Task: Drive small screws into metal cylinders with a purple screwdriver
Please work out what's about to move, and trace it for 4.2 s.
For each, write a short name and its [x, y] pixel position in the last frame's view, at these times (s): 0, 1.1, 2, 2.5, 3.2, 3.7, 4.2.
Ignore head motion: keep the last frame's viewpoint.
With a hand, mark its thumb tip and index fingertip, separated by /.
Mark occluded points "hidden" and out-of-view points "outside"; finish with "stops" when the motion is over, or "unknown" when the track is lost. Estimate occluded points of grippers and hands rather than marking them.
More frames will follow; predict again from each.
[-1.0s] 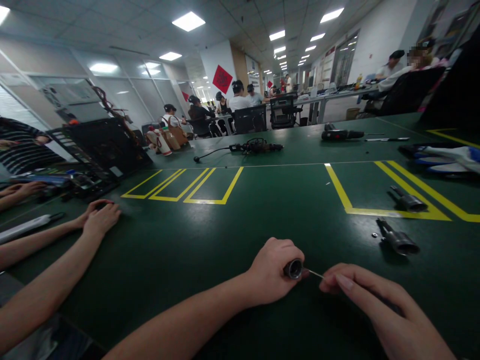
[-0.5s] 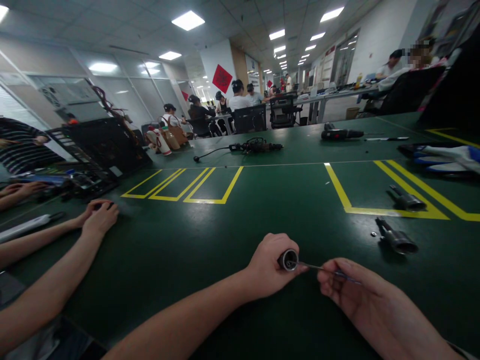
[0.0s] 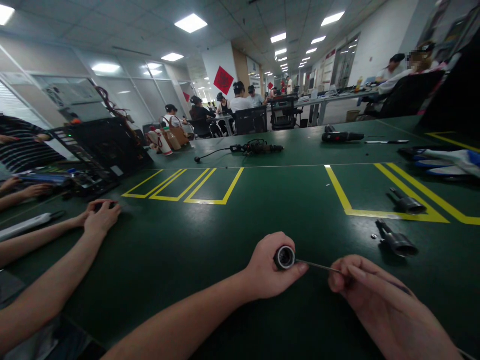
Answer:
purple screwdriver: [353, 274] hidden [411, 227] [394, 238] [367, 278] [381, 254] [363, 262]
metal cylinder with shaft: [284, 257] [318, 226] [341, 216] [354, 211] [346, 209] [354, 209] [354, 209]
metal cylinder with shaft: [398, 242] [398, 242] [394, 238] [372, 230] [346, 271] [362, 275] [319, 247]
left hand: [304, 267]/[292, 258] [355, 250]/[340, 239] [370, 219]/[367, 211] [355, 202]/[356, 194] [355, 204]/[362, 198] [370, 260]/[363, 249] [331, 259]/[327, 239]

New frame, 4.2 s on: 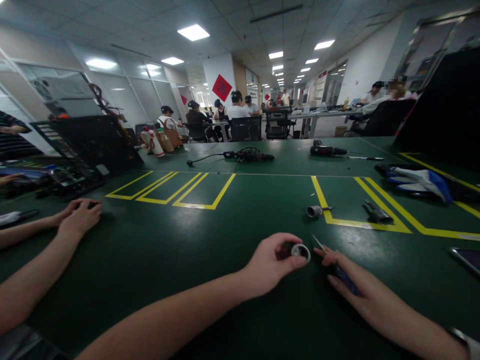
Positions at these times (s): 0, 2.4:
purple screwdriver: [337, 268] [341, 325]
metal cylinder with shaft: [299, 253] [296, 279]
left hand: [307, 263]/[305, 246] [304, 292]/[300, 269]
right hand: [328, 277]/[320, 268] [334, 319]/[326, 337]

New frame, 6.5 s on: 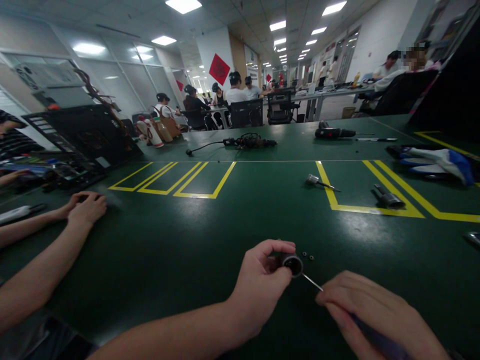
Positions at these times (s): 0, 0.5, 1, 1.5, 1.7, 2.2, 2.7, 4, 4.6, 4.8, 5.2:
purple screwdriver: [345, 310] [359, 295] [352, 306] [343, 318] [350, 315] [359, 251] [356, 257] [343, 312] [358, 253] [350, 250] [356, 262]
small screw: [311, 258] [311, 258] [311, 258] [311, 258] [311, 258] [311, 258] [314, 260] [296, 267] hidden hidden hidden
small screw: [305, 254] [305, 254] [305, 254] [305, 254] [305, 254] [305, 254] [305, 254] [305, 254] [305, 254] [305, 254] [314, 270]
left hand: [295, 273]/[297, 255] [292, 267]/[292, 249] [295, 271]/[295, 257] [294, 271]/[295, 257] [294, 271]/[296, 257] [293, 268]/[291, 254] [288, 264]/[290, 248] [295, 260]/[296, 253] [297, 273]/[299, 254] stops
right hand: [335, 300]/[318, 309] [338, 286]/[331, 298] unknown

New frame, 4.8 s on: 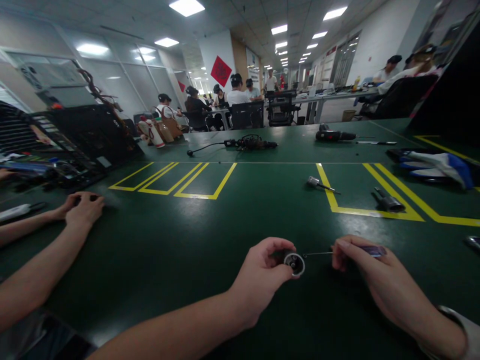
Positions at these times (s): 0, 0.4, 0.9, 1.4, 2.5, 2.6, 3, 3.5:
purple screwdriver: [351, 252] [356, 265] [368, 286] [350, 316] [347, 258] [334, 231] [318, 219] [312, 235]
metal cylinder with shaft: [293, 264] [295, 265] [295, 265] [297, 271] [272, 210] [272, 206] [274, 209] [279, 217]
small screw: [305, 256] [315, 272] [300, 263] hidden hidden hidden hidden hidden
left hand: [297, 274]/[297, 251] [297, 272]/[298, 251] [300, 272]/[301, 249] [296, 273]/[305, 256] [288, 218]/[280, 208] [288, 212]/[279, 204] [290, 214]/[281, 213] [289, 214]/[282, 219]
right hand: [335, 240]/[333, 258] [331, 252]/[337, 277] [352, 279]/[348, 299] [342, 318]/[336, 334] [328, 246]/[326, 268] [324, 221]/[319, 236] [321, 213]/[310, 216] [303, 233]/[296, 236]

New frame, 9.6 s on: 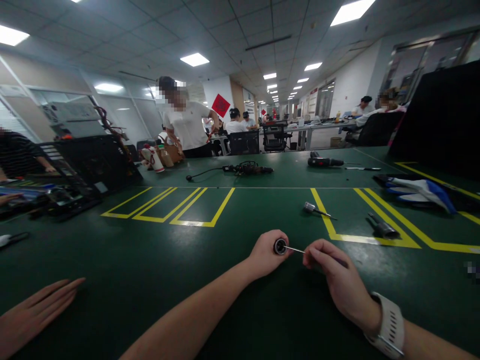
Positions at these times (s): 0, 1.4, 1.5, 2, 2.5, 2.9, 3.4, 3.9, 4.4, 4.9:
right hand: [308, 248]/[308, 259] [305, 246]/[300, 252] [303, 247]/[298, 252] [305, 245]/[301, 253] [305, 247]/[301, 256] [303, 250]/[301, 258] [306, 248]/[303, 258] [308, 245]/[304, 253] [309, 245]/[306, 256] [306, 247]/[301, 253]

